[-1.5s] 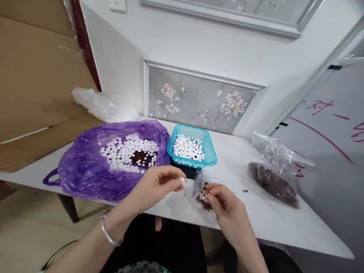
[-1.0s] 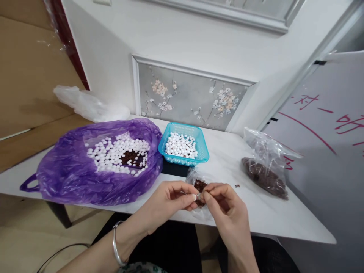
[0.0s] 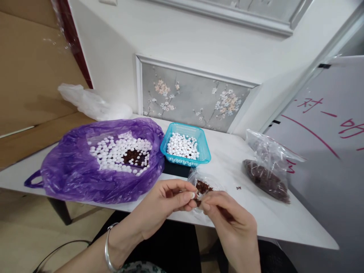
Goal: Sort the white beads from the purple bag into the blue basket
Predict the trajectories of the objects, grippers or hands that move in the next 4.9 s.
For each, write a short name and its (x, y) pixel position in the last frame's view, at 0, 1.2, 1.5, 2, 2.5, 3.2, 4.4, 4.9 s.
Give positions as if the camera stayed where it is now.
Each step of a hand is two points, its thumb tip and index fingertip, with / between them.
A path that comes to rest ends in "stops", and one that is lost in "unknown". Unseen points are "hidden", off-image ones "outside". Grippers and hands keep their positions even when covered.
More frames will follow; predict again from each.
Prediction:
white bead: (193, 195) (187, 198) (187, 198) (186, 201) (181, 191) (176, 191) hidden hidden
left hand: (195, 195)/(197, 193) (190, 200)/(190, 193) (190, 201)/(190, 198) (189, 202)/(191, 200) (180, 188)/(185, 190) (181, 197)/(179, 188) (187, 144)/(188, 137) unknown
right hand: (204, 203)/(202, 210) (192, 203)/(194, 205) (193, 202)/(196, 204) (191, 203)/(195, 207) (192, 204)/(196, 188) (206, 200)/(200, 194) (200, 199)/(191, 200) (198, 197)/(190, 200)

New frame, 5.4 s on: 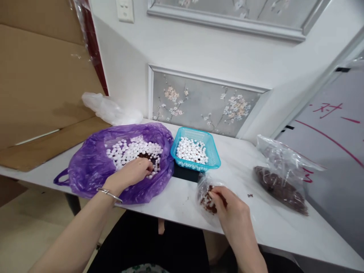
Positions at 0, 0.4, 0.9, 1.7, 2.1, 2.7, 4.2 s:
white bead: hidden (184, 179) (199, 195) (199, 197) (200, 199) hidden hidden
left hand: (149, 171)/(152, 174) (184, 179)/(184, 176) (200, 198)/(199, 193) (199, 202)/(203, 194) (201, 203)/(208, 196) (197, 203)/(211, 199) (199, 151)/(193, 133)
right hand: (212, 191)/(210, 195) (212, 198)/(210, 195) (208, 201)/(205, 206) (208, 203)/(207, 207) (208, 202)/(206, 208) (207, 202)/(205, 207) (210, 200)/(205, 205)

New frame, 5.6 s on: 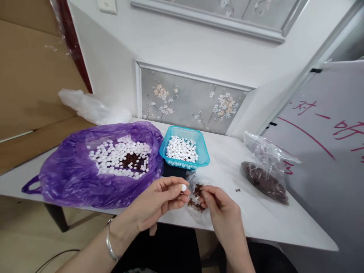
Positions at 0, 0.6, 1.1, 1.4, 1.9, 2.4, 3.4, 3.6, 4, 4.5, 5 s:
white bead: (184, 187) (197, 194) (195, 195) (194, 195) (193, 194) (189, 193) (188, 195) (187, 196) (187, 203) (190, 195) (196, 201)
left hand: (185, 186)/(187, 184) (199, 194)/(201, 189) (198, 195)/(198, 192) (199, 196)/(198, 194) (197, 193)/(196, 190) (195, 198)/(196, 192) (194, 205)/(194, 192) (192, 205)/(195, 196) (191, 208)/(195, 203) (195, 206)/(199, 192) (191, 206)/(208, 196)
right hand: (204, 191)/(199, 192) (203, 198)/(201, 201) (201, 199)/(199, 204) (201, 200)/(198, 205) (200, 200)/(195, 200) (209, 199)/(202, 199) (195, 198)/(188, 199) (194, 198)/(188, 201) (193, 200)/(189, 202) (202, 199)/(194, 194) (206, 206)/(200, 208)

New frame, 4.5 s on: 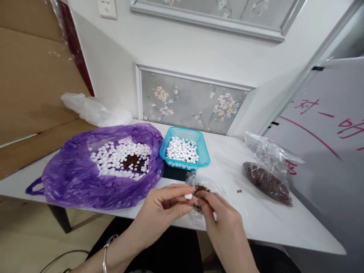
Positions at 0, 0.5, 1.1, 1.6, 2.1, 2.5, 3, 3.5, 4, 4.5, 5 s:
white bead: (188, 196) (194, 202) (185, 183) hidden hidden hidden hidden hidden hidden hidden hidden
white bead: hidden hidden hidden hidden hidden hidden (172, 192) (182, 204) (181, 205) (182, 205) (180, 208)
left hand: (193, 207)/(197, 193) (189, 207)/(206, 197) (189, 188)/(193, 177) (179, 151)/(184, 142) (126, 158)/(126, 153) (129, 156)/(129, 156) (170, 192)/(172, 188) (186, 211)/(183, 201) (184, 207)/(185, 204) (183, 205)/(185, 203) (182, 208)/(183, 208)
right hand: (201, 200)/(194, 195) (204, 207)/(198, 209) (211, 195)/(207, 195) (196, 199)/(189, 201) (197, 196)/(194, 201) (198, 195)/(194, 199) (201, 202)/(200, 199) (195, 215)/(194, 213) (192, 215)/(191, 218) (191, 214)/(188, 220) (187, 214)/(185, 223)

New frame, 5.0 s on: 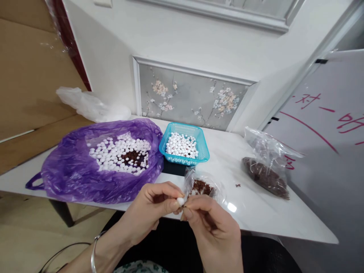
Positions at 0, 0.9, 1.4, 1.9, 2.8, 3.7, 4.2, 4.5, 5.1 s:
white bead: (180, 201) (177, 190) (175, 191) (181, 193) (178, 192) (174, 186) hidden hidden hidden
left hand: (182, 202)/(183, 202) (182, 193)/(183, 188) (182, 193)/(184, 189) (186, 200)/(187, 188) (182, 192)/(183, 191) (176, 184)/(178, 175) (151, 147)/(157, 145) (128, 149)/(128, 145) (135, 150)/(137, 149)
right hand: (187, 207)/(185, 215) (202, 198)/(197, 198) (217, 196)/(212, 195) (192, 192)/(185, 197) (191, 192)/(186, 194) (193, 194)/(186, 195) (195, 191)/(189, 194) (199, 190)/(191, 190) (197, 189)/(191, 193)

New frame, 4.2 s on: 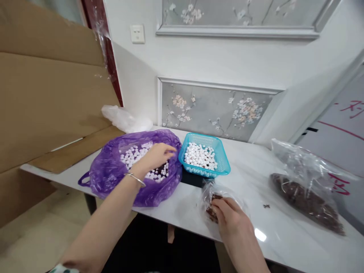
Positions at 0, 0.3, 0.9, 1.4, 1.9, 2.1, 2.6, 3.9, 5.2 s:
white bead: hidden hidden hidden (207, 194) (215, 197) (217, 196) (217, 197) (220, 200) (209, 192)
left hand: (173, 154)/(178, 153) (152, 155)/(152, 151) (159, 157)/(160, 156) (208, 191)/(210, 191) (219, 201)/(217, 186) (219, 201)/(220, 192) (221, 201)/(222, 197) (222, 204)/(228, 200) (213, 201)/(213, 191)
right hand: (216, 204)/(210, 206) (220, 203)/(211, 202) (219, 201)/(211, 204) (232, 199)/(222, 196) (232, 200)/(226, 199) (231, 200)/(227, 201) (231, 201)/(225, 200) (231, 206)/(227, 206) (244, 206)/(243, 196)

